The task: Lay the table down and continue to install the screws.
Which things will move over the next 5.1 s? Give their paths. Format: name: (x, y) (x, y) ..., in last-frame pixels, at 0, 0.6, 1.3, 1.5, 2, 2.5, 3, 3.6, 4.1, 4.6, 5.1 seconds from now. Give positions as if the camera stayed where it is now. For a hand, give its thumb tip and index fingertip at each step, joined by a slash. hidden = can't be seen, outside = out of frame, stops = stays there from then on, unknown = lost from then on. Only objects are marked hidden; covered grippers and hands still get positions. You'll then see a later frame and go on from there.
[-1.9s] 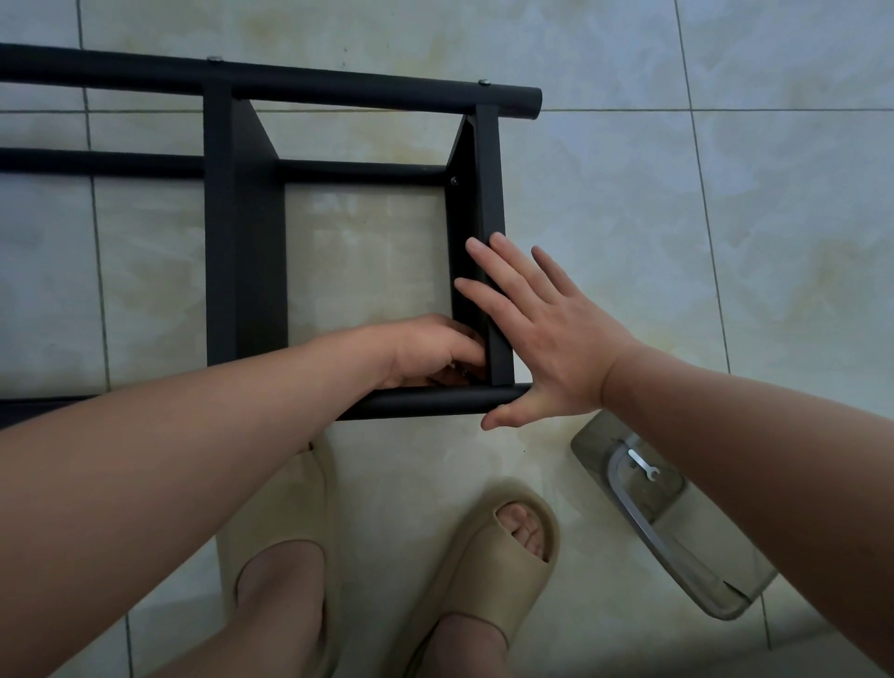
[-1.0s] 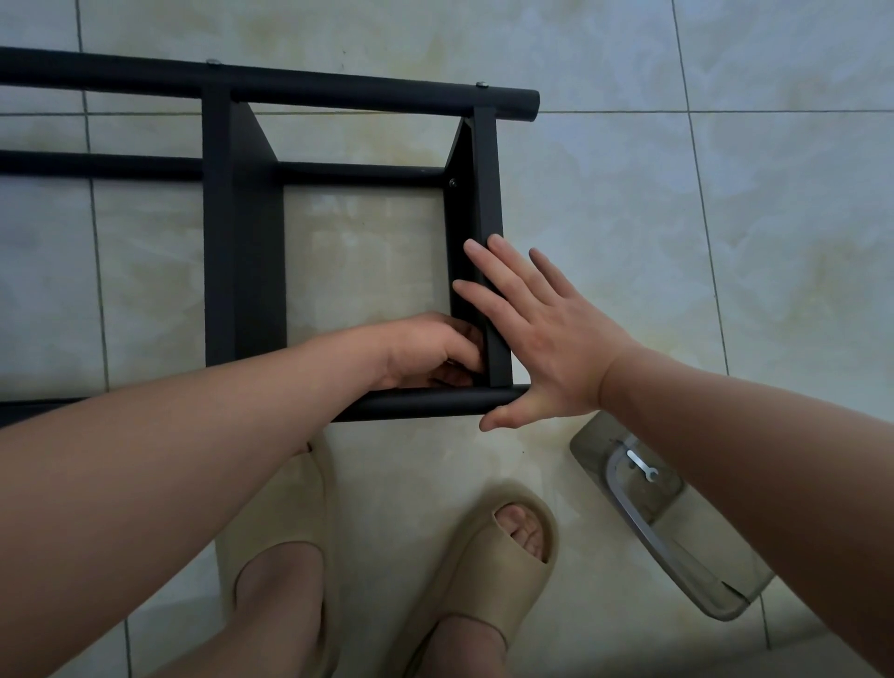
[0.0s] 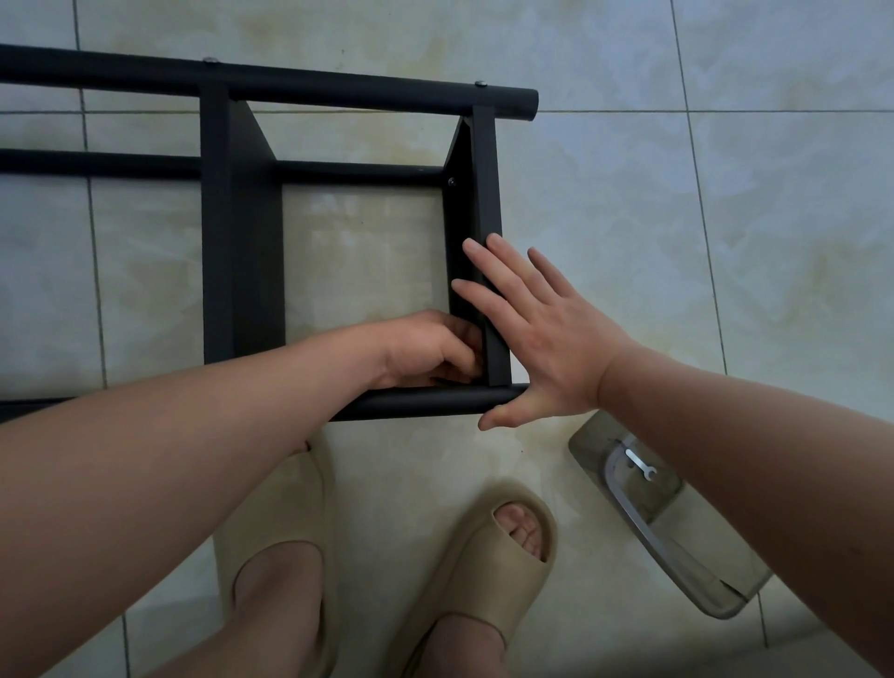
black three-tier table: (242, 243) (243, 244) (229, 173) stops
left hand: (472, 377)/(487, 368) (467, 378)/(484, 369) (490, 320)/(481, 263) (622, 431)/(629, 382) (611, 505)/(616, 475) (613, 506)/(614, 478) (613, 504)/(614, 477) (647, 411)/(642, 379) unknown
right hand: (470, 416)/(466, 275) (473, 418)/(465, 277) (614, 356)/(606, 283) (740, 447)/(709, 404) (660, 492)/(653, 466) (637, 472)/(641, 449) (648, 470)/(647, 457) (773, 430)/(792, 440) unknown

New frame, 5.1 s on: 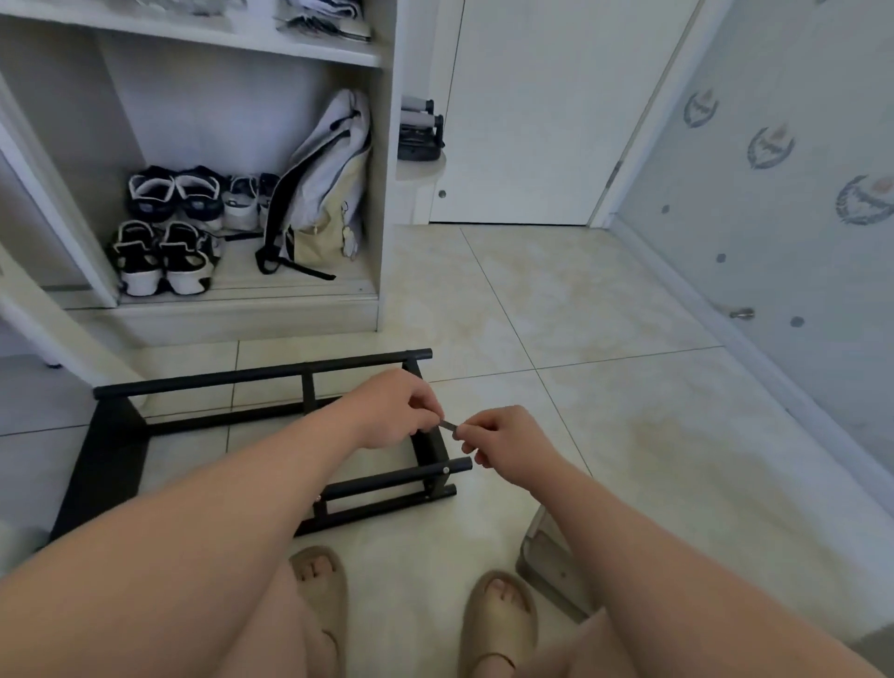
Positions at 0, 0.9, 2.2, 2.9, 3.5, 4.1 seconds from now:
black three-tier table: (307, 401) (308, 438) (333, 420) stops
small silver wrench: (448, 426) (418, 469) (436, 467) stops
left hand: (432, 420)/(438, 426) (406, 466)/(402, 476) (438, 463)/(439, 465) stops
right hand: (462, 431)/(458, 446) (438, 470)/(412, 425) (436, 491)/(424, 420) stops

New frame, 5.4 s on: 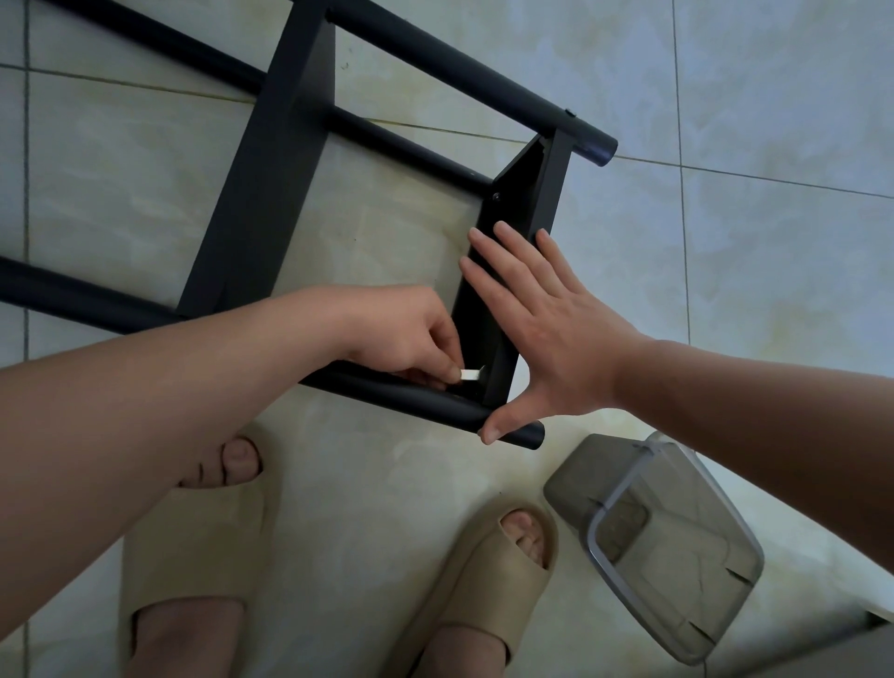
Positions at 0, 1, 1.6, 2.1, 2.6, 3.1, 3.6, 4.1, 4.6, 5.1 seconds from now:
small silver wrench: (469, 375) (481, 354) (483, 348) (475, 353) (468, 363) (466, 382) (474, 364) (478, 351) stops
left hand: (462, 379)/(461, 383) (485, 354)/(480, 354) (492, 338)/(484, 340) (475, 345)/(474, 349) (456, 355)/(458, 360) (459, 387)/(455, 389) (469, 355)/(473, 355) (482, 338)/(479, 349) stops

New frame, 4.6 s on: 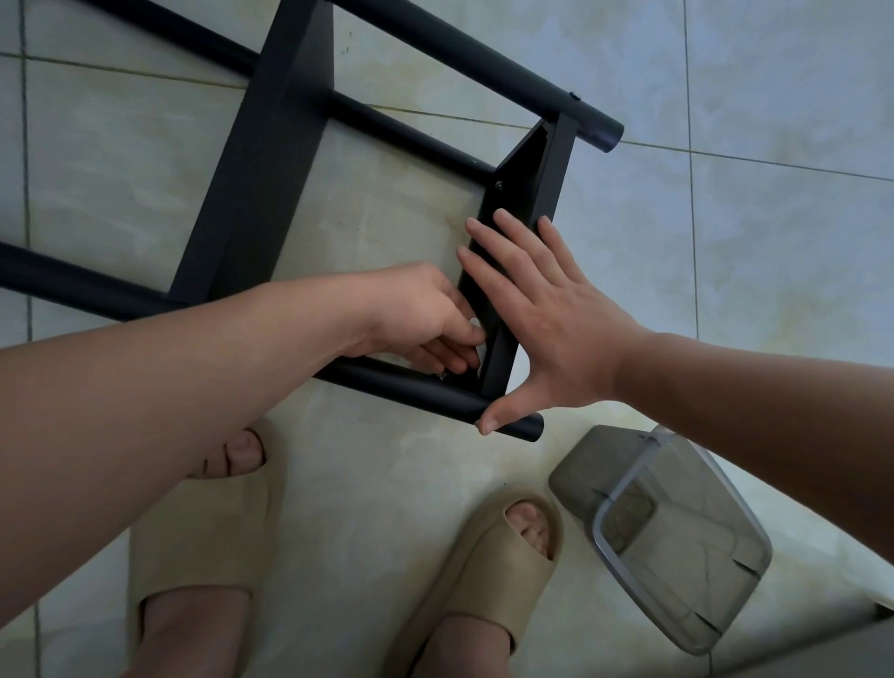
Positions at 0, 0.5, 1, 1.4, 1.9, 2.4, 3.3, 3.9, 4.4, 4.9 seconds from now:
black three-tier table: (258, 159) (259, 159) (259, 159) (258, 158) (258, 158) (268, 67) (141, 395) outside outside outside
small silver wrench: (479, 345) (480, 340) (474, 347) (469, 356) (469, 372) (492, 76) (448, 190) (329, 673) outside outside
left hand: (483, 334)/(481, 344) (481, 330)/(480, 341) (467, 334)/(469, 345) (458, 349)/(459, 361) (460, 378)/(454, 385) (463, 61)/(462, 72) (359, 159)/(359, 165) (249, 676)/outside outside outside
right hand: (465, 418)/(471, 250) (465, 417)/(470, 249) (465, 417)/(470, 249) (465, 417)/(470, 248) (467, 422)/(466, 251) (508, 226)/(543, 117) (571, 456)/(636, 321) outside outside outside

